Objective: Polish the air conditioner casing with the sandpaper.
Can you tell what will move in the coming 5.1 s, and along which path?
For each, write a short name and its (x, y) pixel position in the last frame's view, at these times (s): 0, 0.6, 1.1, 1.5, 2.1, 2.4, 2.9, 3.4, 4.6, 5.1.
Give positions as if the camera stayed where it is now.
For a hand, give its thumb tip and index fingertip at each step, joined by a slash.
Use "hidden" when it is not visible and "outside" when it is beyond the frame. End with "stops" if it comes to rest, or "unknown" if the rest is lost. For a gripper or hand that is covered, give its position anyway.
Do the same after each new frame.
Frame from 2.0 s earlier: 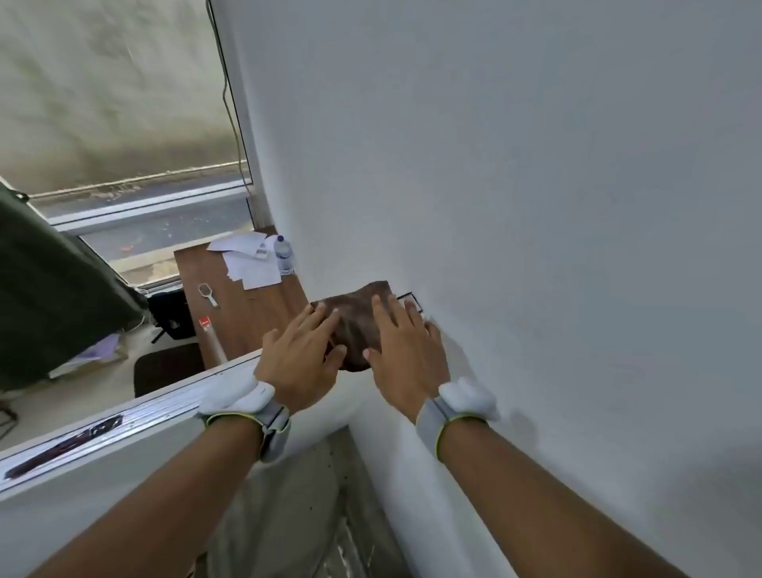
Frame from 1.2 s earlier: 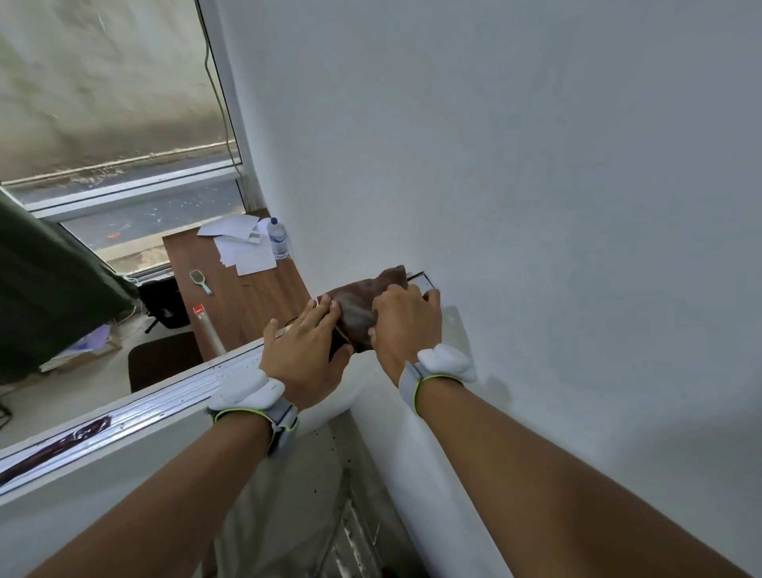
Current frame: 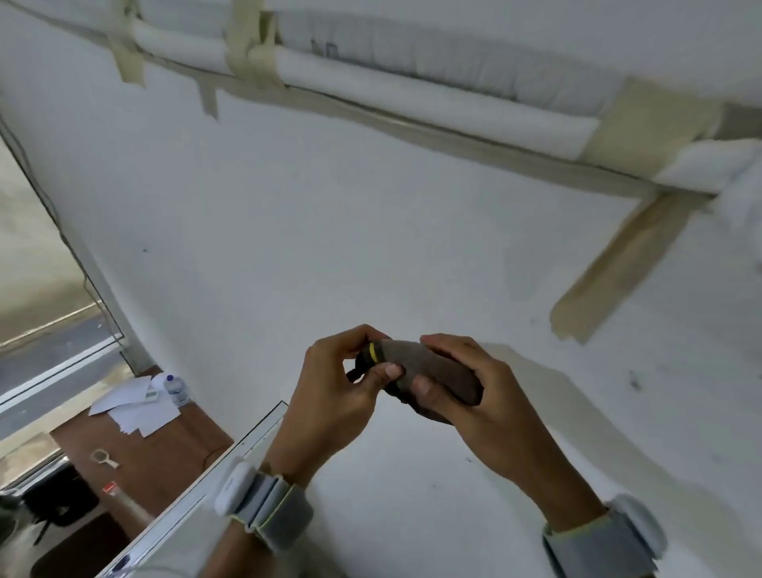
brown sandpaper: (419, 372) (666, 474) outside outside outside outside outside outside outside outside
left hand: (394, 365)/(396, 365) (609, 415)/(576, 378) outside outside outside outside outside outside outside outside
right hand: (411, 376)/(417, 343) (651, 463)/(670, 478) outside outside outside outside outside outside outside outside

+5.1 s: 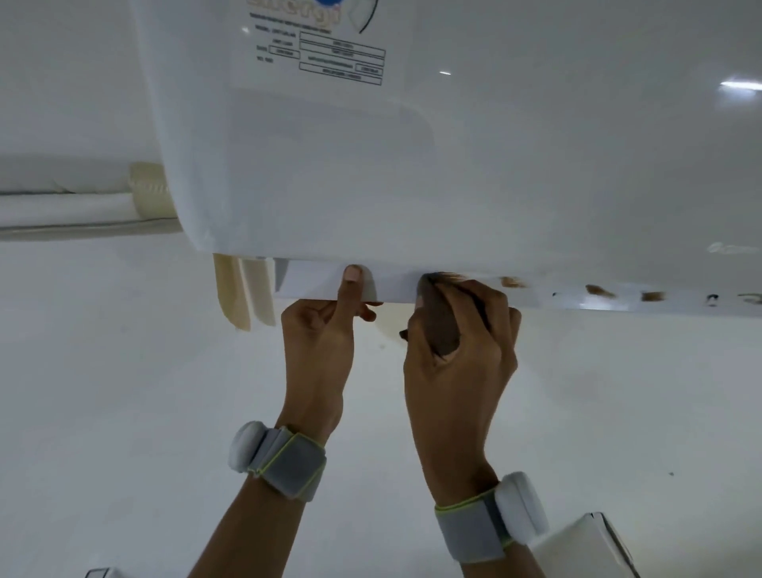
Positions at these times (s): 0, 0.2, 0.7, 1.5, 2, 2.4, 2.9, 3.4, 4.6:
brown sandpaper: (439, 315) (413, 330) (464, 326) (471, 305) (455, 301) (432, 308) (469, 322) (475, 313) (497, 323)
left hand: (353, 266)/(378, 294) (355, 268)/(377, 308) (353, 270)/(384, 314) (350, 275)/(370, 307) (351, 273)/(363, 316) (350, 275)/(366, 307) (351, 275)/(360, 326) (351, 277)/(366, 325) (447, 280)/(450, 272)
right hand: (421, 306)/(436, 285) (400, 324)/(414, 301) (446, 308)/(462, 295) (454, 297)/(465, 275) (441, 294)/(450, 269) (411, 303)/(428, 278) (454, 315)/(465, 291) (462, 305)/(472, 286) (490, 320)/(499, 293)

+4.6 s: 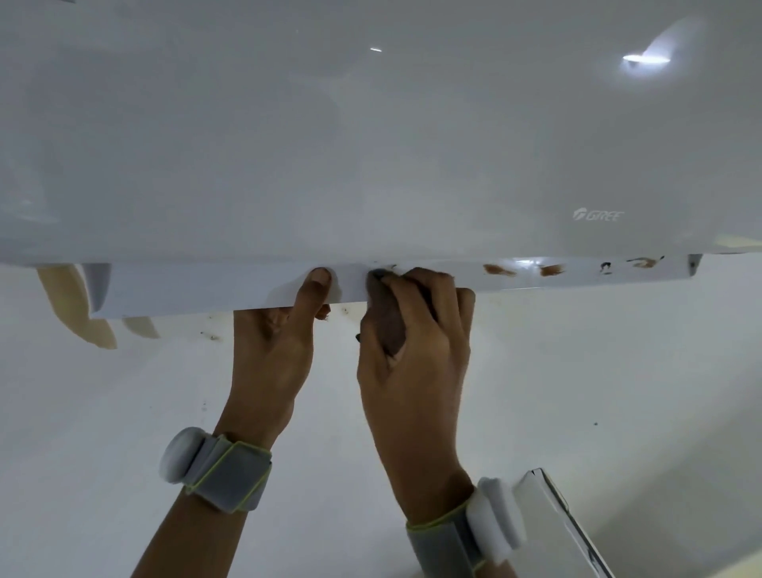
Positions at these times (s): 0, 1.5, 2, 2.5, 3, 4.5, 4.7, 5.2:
brown sandpaper: (386, 311) (440, 302) (453, 319) (475, 295) (488, 308) (497, 288) (504, 295) (480, 300)
left hand: (322, 270)/(316, 260) (340, 265)/(343, 261) (388, 261)/(406, 283) (390, 262)/(405, 273) (382, 266)/(412, 288) (429, 267)/(460, 270) (429, 269)/(448, 270) (430, 269)/(460, 278)
right hand: (378, 308)/(385, 278) (434, 297)/(443, 274) (446, 309)/(453, 287) (462, 290)/(469, 270) (474, 299)/(480, 280) (490, 281)/(495, 265) (497, 287)/(496, 274) (477, 290)/(478, 275)

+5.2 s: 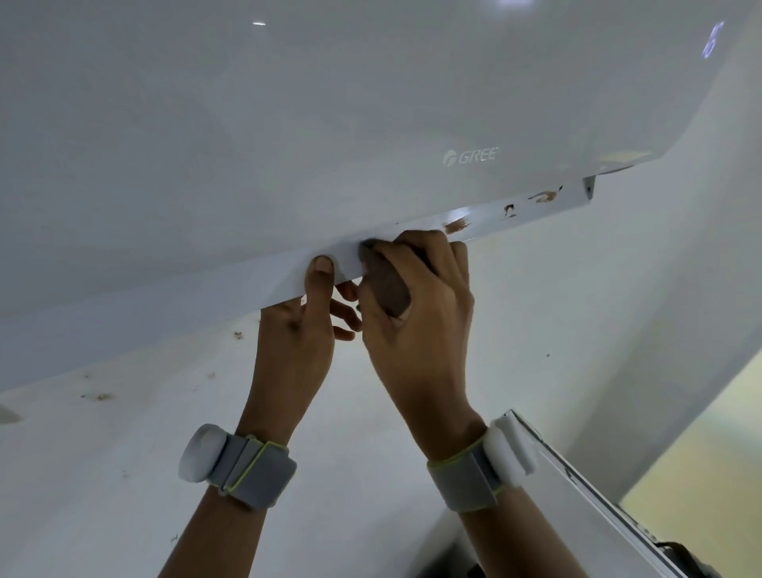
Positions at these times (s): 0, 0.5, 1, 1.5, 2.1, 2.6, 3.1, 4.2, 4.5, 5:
brown sandpaper: (386, 278) (432, 268) (440, 266) (483, 239) (465, 251) (480, 235) (456, 268) (483, 237) (491, 244) (506, 232)
left hand: (321, 257)/(353, 259) (320, 261)/(342, 275) (366, 247)/(383, 261) (366, 245)/(378, 254) (366, 248)/(378, 251) (368, 250)/(373, 248) (366, 250)/(376, 252) (381, 241)/(394, 240) (426, 226)/(450, 239) (428, 231)/(441, 229)
right hand: (379, 268)/(378, 251) (418, 267)/(415, 254) (431, 259)/(433, 244) (467, 240)/(464, 233) (452, 245)/(448, 237) (465, 235)/(462, 225) (445, 260)/(446, 249) (470, 236)/(467, 220) (480, 241)/(476, 230) (503, 232)/(499, 213)

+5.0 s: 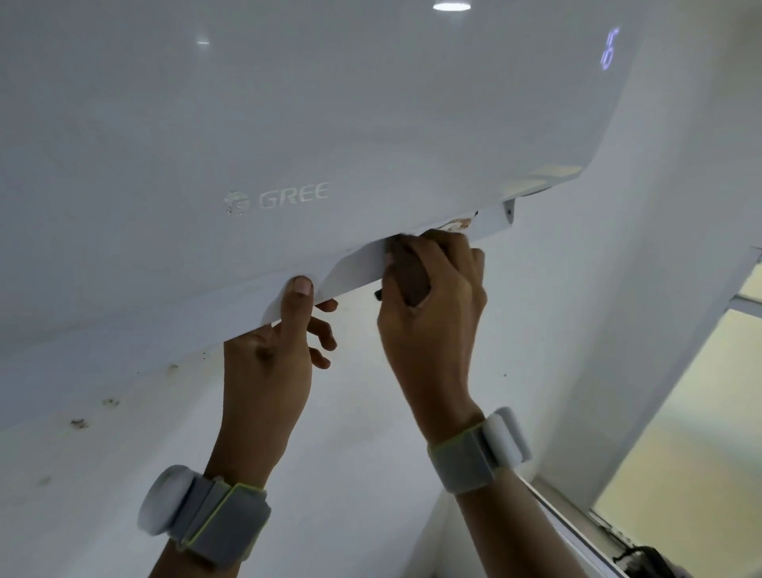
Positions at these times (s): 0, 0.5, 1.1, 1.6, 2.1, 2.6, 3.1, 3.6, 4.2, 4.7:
brown sandpaper: (408, 271) (417, 289) (413, 276) (443, 265) (406, 278) (408, 286) (410, 272) (436, 274) (444, 271) (463, 257)
left hand: (299, 280)/(316, 277) (298, 281)/(315, 278) (296, 283)/(306, 277) (293, 284)/(309, 282) (296, 283)/(309, 282) (298, 284)/(337, 299) (298, 284)/(338, 300) (341, 259)/(352, 276) (352, 254)/(367, 268) (350, 253)/(373, 277)
right hand: (405, 271)/(399, 248) (411, 279)/(404, 265) (404, 274)/(398, 254) (428, 261)/(423, 252) (392, 277)/(391, 256) (394, 282)/(394, 266) (399, 272)/(398, 255) (432, 268)/(428, 253) (446, 260)/(443, 247) (463, 248)/(458, 234)

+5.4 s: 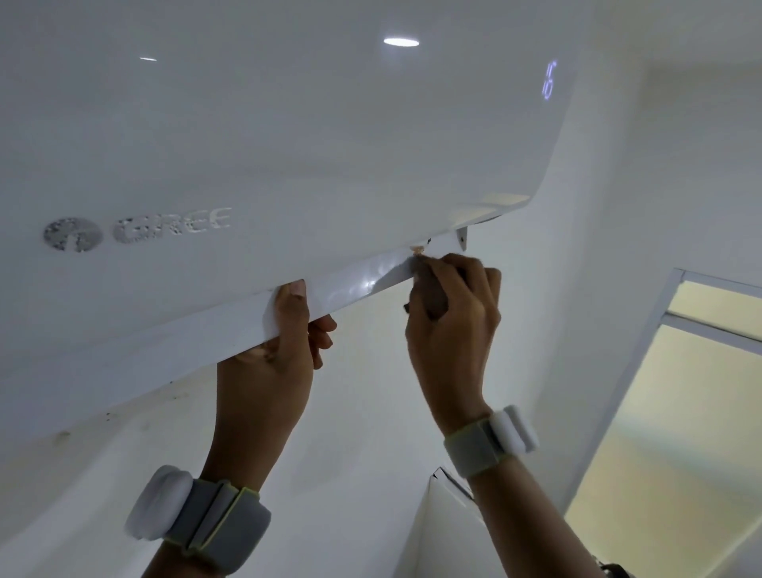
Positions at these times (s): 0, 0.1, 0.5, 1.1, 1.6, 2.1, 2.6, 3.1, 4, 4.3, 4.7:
brown sandpaper: (430, 287) (436, 268) (439, 263) (433, 286) (464, 251) (464, 242) (492, 279) (472, 238) (473, 243) (474, 240) (463, 303)
left hand: (292, 285)/(316, 307) (293, 285)/(316, 305) (293, 284)/(319, 307) (293, 286)/(320, 312) (293, 285)/(319, 306) (295, 286)/(317, 301) (294, 287)/(318, 315) (292, 288)/(318, 313) (294, 290)/(321, 317) (293, 289)/(322, 318) (269, 321)/(308, 325)
right hand: (431, 281)/(421, 265) (435, 270)/(425, 253) (437, 263)/(429, 247) (430, 279)/(424, 264) (464, 256)/(454, 247) (463, 243)/(455, 237) (493, 273)/(482, 287) (473, 246)/(463, 262) (465, 238)/(465, 257) (468, 250)/(460, 260) (478, 274)/(474, 279)

